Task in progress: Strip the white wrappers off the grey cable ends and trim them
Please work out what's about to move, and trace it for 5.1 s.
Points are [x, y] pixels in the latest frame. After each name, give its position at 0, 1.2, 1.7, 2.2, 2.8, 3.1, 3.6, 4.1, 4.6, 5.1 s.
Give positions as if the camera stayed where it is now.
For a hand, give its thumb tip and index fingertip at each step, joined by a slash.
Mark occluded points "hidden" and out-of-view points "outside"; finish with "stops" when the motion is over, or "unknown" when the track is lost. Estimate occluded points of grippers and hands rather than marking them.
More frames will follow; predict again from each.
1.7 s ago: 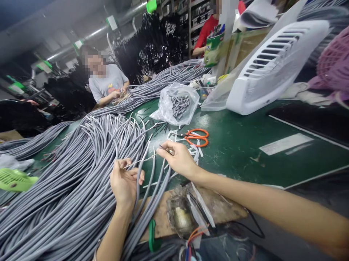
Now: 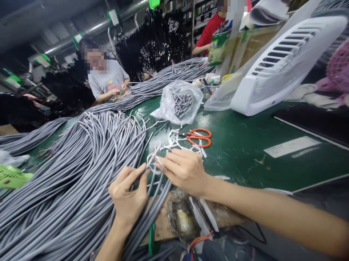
grey cable: [145, 168] [148, 169] [149, 168] [151, 164] [147, 160] [145, 161] [150, 166] [148, 163] [148, 173] [144, 167]
thin metal pick: hidden [170, 161] [171, 158] hidden hidden hidden [168, 164] [165, 175] [164, 177] [164, 171]
left hand: [145, 170]/[149, 164] [152, 170]/[155, 166] [153, 171]/[158, 166] [148, 167]/[142, 169] [151, 162]/[151, 161] [146, 164]/[150, 163] [154, 169]/[155, 161] [147, 164]/[152, 160] [141, 158]/[146, 169] [142, 164]/[148, 153]
right hand: [156, 163]/[159, 164] [157, 158]/[162, 170] [159, 153]/[167, 165] [155, 162]/[154, 141] [154, 167]/[155, 149] [156, 158]/[159, 145] [154, 164]/[149, 159] [155, 167]/[153, 159] [158, 169]/[163, 181] [157, 167]/[161, 178]

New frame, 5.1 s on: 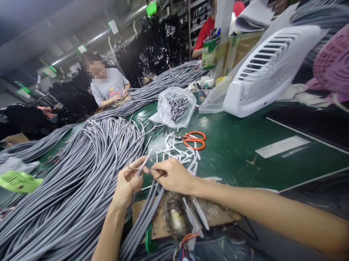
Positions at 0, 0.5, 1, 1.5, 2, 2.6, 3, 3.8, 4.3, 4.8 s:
grey cable: [140, 170] [126, 153] [151, 170] [155, 170] [155, 169] [146, 163] [148, 163] [148, 164] [150, 165] [151, 166]
thin metal pick: [159, 174] [173, 143] [163, 157] [164, 158] [164, 159] hidden hidden hidden hidden hidden
left hand: [135, 168]/[144, 158] [129, 155]/[130, 152] [153, 168]/[157, 171] [152, 171]/[157, 168] [151, 171]/[156, 167] [146, 164]/[149, 162] [148, 165]/[150, 162] [147, 166]/[151, 165] [148, 167]/[152, 165] [150, 167]/[154, 164]
right hand: [152, 171]/[156, 180] [166, 143]/[167, 150] [148, 157]/[157, 167] [148, 158]/[163, 170] [147, 160]/[167, 169] [156, 158]/[158, 167] [156, 160]/[160, 168] [158, 155]/[157, 157] [158, 156]/[158, 158] [152, 158]/[160, 173]

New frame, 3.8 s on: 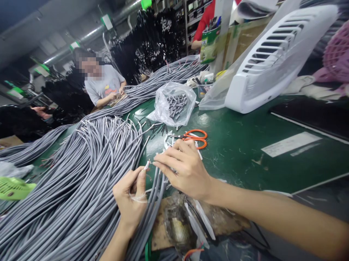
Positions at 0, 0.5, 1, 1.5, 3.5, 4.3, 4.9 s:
right hand: [156, 159]/[155, 160] [156, 159]/[156, 161] [149, 163]/[158, 179] [154, 165]/[160, 172] [153, 167]/[159, 185] [155, 164]/[158, 171] [154, 170]/[161, 184]

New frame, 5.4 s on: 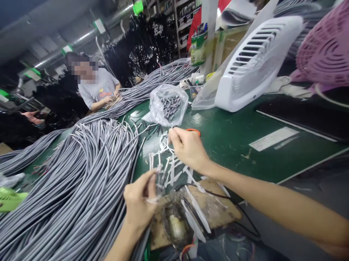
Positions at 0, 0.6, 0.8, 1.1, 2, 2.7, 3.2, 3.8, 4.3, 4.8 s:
orange-handled scissors: [192, 133] [192, 133] [192, 133] [192, 133] [192, 133] [192, 133] [189, 130] [186, 127] [133, 172] [129, 194]
grey cable: [155, 174] [148, 179] [143, 169] [142, 168] [140, 174] [140, 174] [128, 166] [125, 169] [123, 175] [132, 175]
left hand: [151, 176]/[155, 170] [148, 182]/[155, 181] [142, 170]/[146, 168] [145, 169]/[141, 170] [142, 173]/[147, 172] [146, 167]/[146, 181] [128, 172]/[131, 166] [126, 179]/[131, 160] [131, 180]/[129, 167] [137, 174]/[137, 170]
right hand: [165, 140]/[165, 153] [147, 177]/[157, 179] [144, 174]/[156, 179] [148, 162]/[153, 160] [147, 175]/[151, 183] [147, 184]/[154, 189] [169, 148]/[173, 149] [187, 130]/[184, 126] [136, 170]/[141, 168] [145, 182]/[141, 188]

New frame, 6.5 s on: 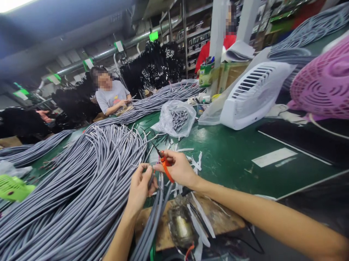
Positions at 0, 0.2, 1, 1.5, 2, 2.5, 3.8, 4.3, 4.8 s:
orange-handled scissors: [165, 162] [166, 161] [166, 164] [169, 160] [162, 173] [161, 178] [187, 162] [186, 156] [178, 154]
grey cable: [149, 168] [152, 167] [147, 169] [148, 175] [134, 175] [137, 178] [156, 196] [159, 189] [107, 207]
left hand: [156, 166]/[152, 171] [158, 167]/[155, 163] [151, 166]/[151, 168] [152, 174]/[150, 171] [135, 177]/[133, 183] [142, 179]/[139, 188] [146, 202]/[143, 215] [167, 237]/[154, 234] [130, 234]/[130, 229]
right hand: [150, 167]/[162, 165] [152, 168]/[161, 165] [157, 169]/[161, 169] [154, 167]/[164, 164] [150, 181]/[162, 176] [150, 183]/[161, 181] [162, 173]/[172, 164] [164, 158]/[176, 159] [168, 156]/[175, 159]

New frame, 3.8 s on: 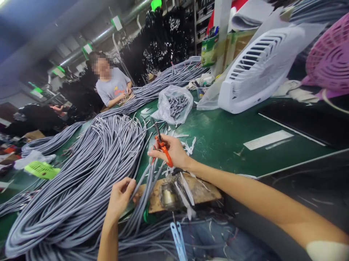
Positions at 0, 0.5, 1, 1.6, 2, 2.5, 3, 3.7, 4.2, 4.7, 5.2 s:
orange-handled scissors: [162, 147] [167, 141] [165, 140] [194, 124] [188, 132] stops
grey cable: [145, 174] [151, 169] [107, 181] [144, 142] [143, 139] hidden hidden hidden hidden hidden hidden
grey cable: hidden hidden hidden hidden hidden [149, 155] [141, 144] [152, 152] [146, 150] [148, 151] [149, 153]
small bunch of grey cables: [151, 181] [151, 181] [151, 181] [151, 181] [151, 181] [152, 162] [140, 150] hidden hidden hidden hidden
left hand: [138, 179]/[138, 188] [155, 203]/[146, 201] [124, 199]/[126, 197] [140, 145]/[144, 144] [140, 141]/[144, 143] [150, 155]/[150, 155] [138, 141]/[140, 140] [153, 154]/[155, 154] [148, 152]/[150, 149] [150, 153]/[151, 149] [151, 154]/[152, 150]
right hand: [146, 157]/[158, 149] [152, 144]/[164, 144] [159, 142]/[166, 144] [189, 132]/[187, 130] [179, 140]/[176, 141] [178, 144]/[176, 144] [167, 133]/[165, 135] [150, 142]/[156, 146] [156, 141]/[156, 148] [154, 148]/[157, 156] [154, 150]/[156, 156]

